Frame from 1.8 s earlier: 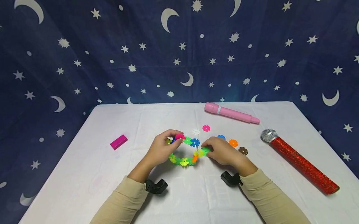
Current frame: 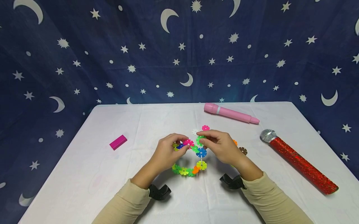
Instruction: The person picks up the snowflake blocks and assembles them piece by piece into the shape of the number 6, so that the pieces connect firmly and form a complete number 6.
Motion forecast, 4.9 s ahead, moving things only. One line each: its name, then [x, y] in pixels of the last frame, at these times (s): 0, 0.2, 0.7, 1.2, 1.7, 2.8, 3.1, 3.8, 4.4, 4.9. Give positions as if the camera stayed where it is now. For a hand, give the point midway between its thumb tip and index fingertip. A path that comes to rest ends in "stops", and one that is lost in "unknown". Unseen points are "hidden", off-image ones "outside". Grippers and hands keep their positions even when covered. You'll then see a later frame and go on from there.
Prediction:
multicolored snowflake block ring assembly: [188, 158] [188, 158] [188, 156] [189, 155] [189, 155] [187, 153] [186, 151] [186, 150] [186, 150] [187, 161]
light green snowflake block: [200, 140] [200, 139] [200, 143] [199, 144] [198, 144] [185, 139] [185, 140] [183, 140] [184, 140] [189, 146]
yellow snowflake block: hidden hidden hidden hidden hidden [224, 147] [224, 147] [225, 146] [216, 135] [202, 139]
right hand: [199, 139] [200, 139] [199, 144] [199, 146] [198, 146] [224, 144] [225, 145] [226, 146] [217, 134] [205, 140]

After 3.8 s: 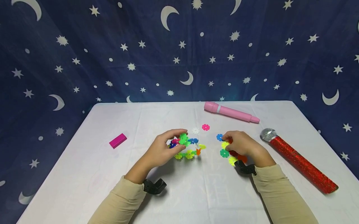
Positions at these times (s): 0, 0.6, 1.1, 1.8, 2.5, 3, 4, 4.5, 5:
multicolored snowflake block ring assembly: [186, 149] [186, 149] [187, 160] [190, 162] [191, 162] [187, 155] [188, 157] [187, 156] [187, 154]
light green snowflake block: [183, 139] [184, 139] [189, 145] [190, 149] [192, 149] [186, 143] stops
yellow snowflake block: [225, 145] [216, 134] [202, 138] [197, 143] [197, 143] [191, 139] stops
dark green snowflake block: [224, 153] [224, 153] [224, 153] [224, 153] [224, 153] [224, 153] [219, 141] [204, 131] [204, 136]
left hand: [188, 140] [188, 140] [192, 147] [193, 150] [195, 150] [189, 143] [189, 144] stops
right hand: [226, 145] [217, 133] [205, 139] [201, 143] [201, 142] [217, 142] [220, 142] [205, 133] [205, 137]

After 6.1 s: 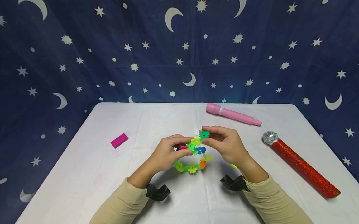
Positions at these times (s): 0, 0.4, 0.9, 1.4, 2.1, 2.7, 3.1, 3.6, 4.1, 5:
yellow snowflake block: [196, 142] [196, 141] [192, 135] [190, 134] [191, 134] [191, 134] [190, 136] stops
dark green snowflake block: [204, 135] [204, 134] [199, 131] [196, 129] stops
yellow snowflake block: [234, 166] [234, 166] [234, 166] [234, 166] [234, 166] [232, 164] [230, 164] [229, 165] [224, 154] [227, 150]
red snowflake block: [234, 155] [234, 155] [234, 155] [234, 155] [234, 155] [230, 153] [220, 147] [218, 146] [217, 142] [216, 144]
blue snowflake block: [222, 139] [222, 139] [222, 139] [222, 139] [222, 139] [222, 139] [216, 137] stops
brown snowflake block: [247, 151] [247, 151] hidden hidden [243, 153] [238, 151] [228, 146] [225, 141] stops
orange snowflake block: hidden hidden hidden [234, 143] [234, 143] [232, 143] [224, 138] stops
orange snowflake block: [243, 162] [243, 162] [243, 162] [243, 162] [242, 160] [237, 159] [227, 153] [225, 152] [223, 146] [221, 146]
left hand: [195, 147] [196, 147] [189, 138] stops
right hand: [204, 136] [203, 136] [210, 133] [226, 142] [240, 158] [237, 157] [229, 150] [228, 158] [225, 151] [228, 151]

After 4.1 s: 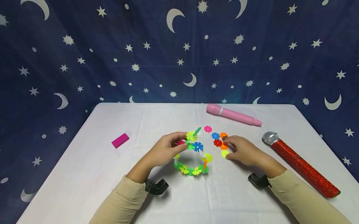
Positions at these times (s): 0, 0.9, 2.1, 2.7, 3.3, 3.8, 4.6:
yellow snowflake block: [191, 136] [191, 137] [192, 141] [192, 142] [193, 140] [183, 135] [178, 140]
dark green snowflake block: [197, 131] [197, 131] [199, 136] [200, 137] [200, 135] [186, 129] [181, 136]
yellow snowflake block: [225, 154] [228, 150] [207, 131] [207, 133] [207, 131] [188, 122] [182, 130]
left hand: [190, 142] [190, 141] [191, 144] [191, 144] [192, 143] [183, 135] [187, 145]
right hand: [226, 151] [229, 151] [209, 130] [209, 132] [208, 130] [213, 138] [218, 142]

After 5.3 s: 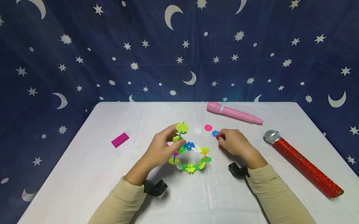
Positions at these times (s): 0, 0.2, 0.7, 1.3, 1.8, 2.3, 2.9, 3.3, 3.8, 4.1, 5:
multicolored snowflake block ring assembly: [190, 157] [190, 157] [190, 166] stops
yellow snowflake block: [177, 139] [177, 139] [182, 144] [183, 147] [183, 146] [182, 145] [179, 144] [180, 145] [180, 145] stops
dark green snowflake block: [180, 134] [180, 134] [186, 141] [189, 144] [188, 143] [186, 140] [183, 140] [184, 140] [184, 140] [185, 140] [186, 142]
yellow snowflake block: [182, 128] [182, 127] [189, 133] [192, 136] [191, 135] [189, 133] [187, 133] [187, 133] [187, 133] [189, 133] [190, 136]
red snowflake block: [218, 136] [219, 134] [204, 131] [203, 133] [201, 132] [198, 131] [195, 130] [195, 131] [196, 131] [198, 132] [198, 133]
blue snowflake block: [215, 133] [215, 133] [215, 133] [215, 133] [215, 133] [215, 133] [215, 133] [216, 137] [213, 132] [211, 129] [208, 130]
left hand: [186, 135] [184, 130] [191, 137] [194, 140] [193, 140] [191, 136] [189, 136] [189, 136] [189, 136] [190, 137] [192, 138]
right hand: [220, 139] [221, 135] [208, 133] [206, 133] [204, 131] [207, 127] [217, 134] [218, 136] [216, 135] [212, 129] [210, 132]

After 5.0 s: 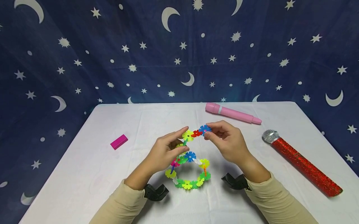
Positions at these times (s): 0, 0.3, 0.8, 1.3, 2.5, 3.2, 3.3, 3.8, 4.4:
yellow snowflake block: [188, 136] [183, 133] [178, 132] [175, 132] [176, 135] [178, 137] [178, 137] [179, 139] [181, 140]
red snowflake block: [196, 133] [191, 130] [185, 128] [183, 129] [184, 132] [186, 135] [187, 135] [188, 137] [189, 139]
blue snowflake block: [205, 131] [199, 127] [193, 125] [190, 125] [191, 128] [193, 130] [194, 131] [196, 133] [198, 134]
brown snowflake block: hidden hidden [226, 137] [227, 135] [202, 128] [203, 128] [203, 128] [206, 129] [206, 131]
left hand: [190, 139] [185, 135] [182, 131] [180, 132] [184, 131] [187, 135] [187, 135] [190, 138] [192, 139]
right hand: [207, 132] [211, 127] [225, 135] [227, 137] [207, 131] [208, 130] [209, 130] [212, 132] [211, 133]

